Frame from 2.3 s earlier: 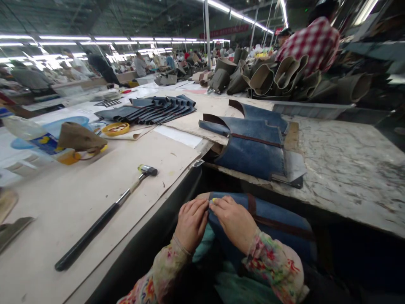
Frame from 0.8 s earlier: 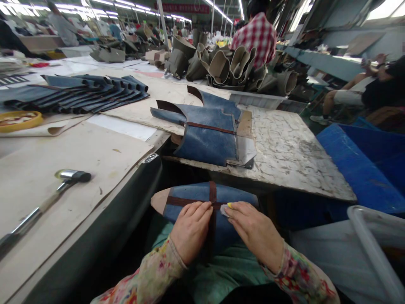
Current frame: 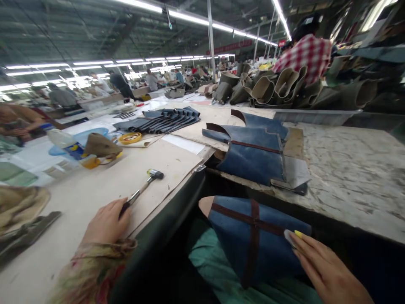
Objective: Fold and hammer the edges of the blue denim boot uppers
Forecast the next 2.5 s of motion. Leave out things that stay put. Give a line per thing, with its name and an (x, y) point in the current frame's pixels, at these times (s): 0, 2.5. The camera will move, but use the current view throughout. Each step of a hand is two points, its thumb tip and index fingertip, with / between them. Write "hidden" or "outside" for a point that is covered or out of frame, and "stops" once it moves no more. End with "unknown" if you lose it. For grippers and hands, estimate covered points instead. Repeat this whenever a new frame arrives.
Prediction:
black-handled hammer: (130, 202) (147, 186)
left hand: (132, 207)/(128, 198) (158, 199)/(158, 190)
right hand: (299, 260)/(289, 235) (307, 255)/(297, 236)

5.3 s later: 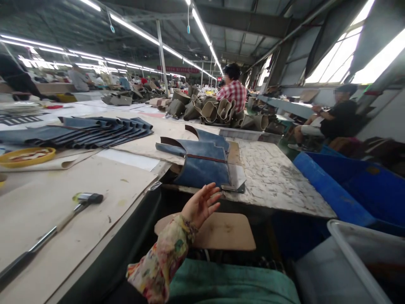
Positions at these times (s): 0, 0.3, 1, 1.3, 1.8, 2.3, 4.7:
blue denim boot upper with brown strips: (204, 164) (204, 164) (204, 164) (204, 164) (204, 164) (204, 164) (225, 176)
left hand: (207, 187)/(215, 184) (207, 182)/(217, 182) (203, 182)/(214, 183) (216, 189)/(222, 187) (218, 192)/(223, 188) (221, 194)/(225, 188) (200, 153)/(191, 176)

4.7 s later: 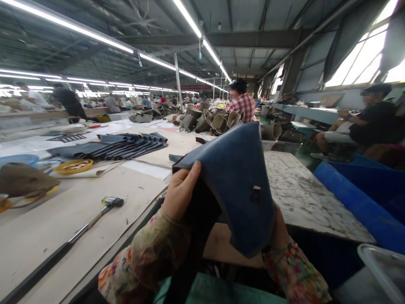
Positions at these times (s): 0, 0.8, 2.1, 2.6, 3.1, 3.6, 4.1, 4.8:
blue denim boot upper with brown strips: (228, 186) (199, 215) (185, 178) (214, 252) (221, 259) (218, 244) stops
small grey and yellow scraper tool: hidden (264, 195) (276, 164) (261, 209) (270, 236) (276, 275) (278, 280) (277, 239)
left hand: (198, 164)/(192, 184) (215, 247)/(213, 267) (115, 197)/(117, 190) (170, 254)/(170, 236) (188, 232)/(194, 220) (229, 253)/(239, 237) (232, 252)/(239, 242) (259, 256)/(262, 244)
right hand: (259, 205)/(253, 192) (246, 193)/(243, 189) (241, 166)/(242, 166) (249, 214)/(248, 211) (263, 237)/(258, 225) (271, 275)/(266, 260) (272, 276)/(265, 259) (276, 243)/(271, 229)

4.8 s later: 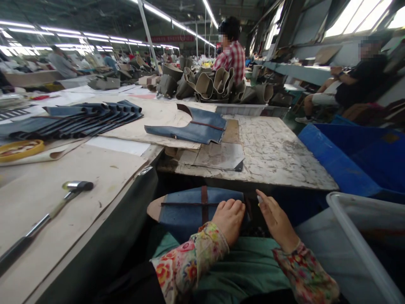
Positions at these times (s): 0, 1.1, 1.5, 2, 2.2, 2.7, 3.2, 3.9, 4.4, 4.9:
blue denim boot upper with brown strips: (204, 213) (203, 214) (202, 216) (201, 220) (201, 219) (201, 214) (199, 220) (196, 222) (198, 223) (200, 218)
small grey and yellow scraper tool: (261, 200) (216, 204) (209, 203) (206, 209) (206, 209) (204, 205) (199, 204) (172, 206) (166, 204) (201, 207)
left hand: (242, 217)/(246, 206) (208, 213)/(213, 206) (198, 225)/(204, 210) (197, 216)/(201, 209) (199, 217)/(203, 211) (198, 216)/(204, 208) (187, 218)/(193, 207) (164, 219)/(170, 207) (161, 219)/(165, 206) (154, 221)/(158, 210)
right hand: (259, 204)/(255, 192) (218, 210)/(212, 205) (213, 211)/(207, 203) (210, 213)/(204, 210) (210, 214)/(204, 211) (207, 210)/(200, 204) (205, 210)/(197, 206) (176, 211)/(171, 212) (169, 209)/(165, 210) (209, 215)/(201, 210)

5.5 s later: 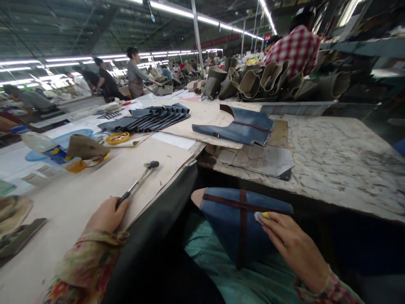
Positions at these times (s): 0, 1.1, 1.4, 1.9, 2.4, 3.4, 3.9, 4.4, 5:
black-handled hammer: (129, 193) (204, 227) (209, 231) (210, 222) (234, 230) (237, 228) (249, 228) (202, 231) (191, 229)
small grey and yellow scraper tool: (260, 217) (263, 221) (264, 222) (266, 223) (271, 228) (272, 228) (273, 228) (271, 228) (269, 228)
left hand: (130, 201)/(126, 206) (202, 233)/(204, 237) (207, 234)/(207, 239) (207, 230)/(209, 235) (231, 235)/(228, 242) (234, 235)/(229, 242) (243, 234)/(236, 240) (199, 235)/(197, 243) (191, 231)/(189, 240)
right hand: (266, 229)/(257, 217) (270, 233)/(260, 221) (270, 234)/(261, 222) (272, 237)/(263, 223) (279, 244)/(269, 227) (279, 243)/(269, 227) (278, 244)/(269, 228) stops

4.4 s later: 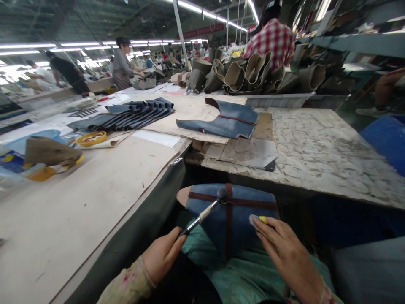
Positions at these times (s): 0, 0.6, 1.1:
black-handled hammer: (187, 231) (177, 230) (167, 217)
left hand: (184, 235)/(183, 244) (176, 233)/(175, 241) (163, 223)/(164, 226)

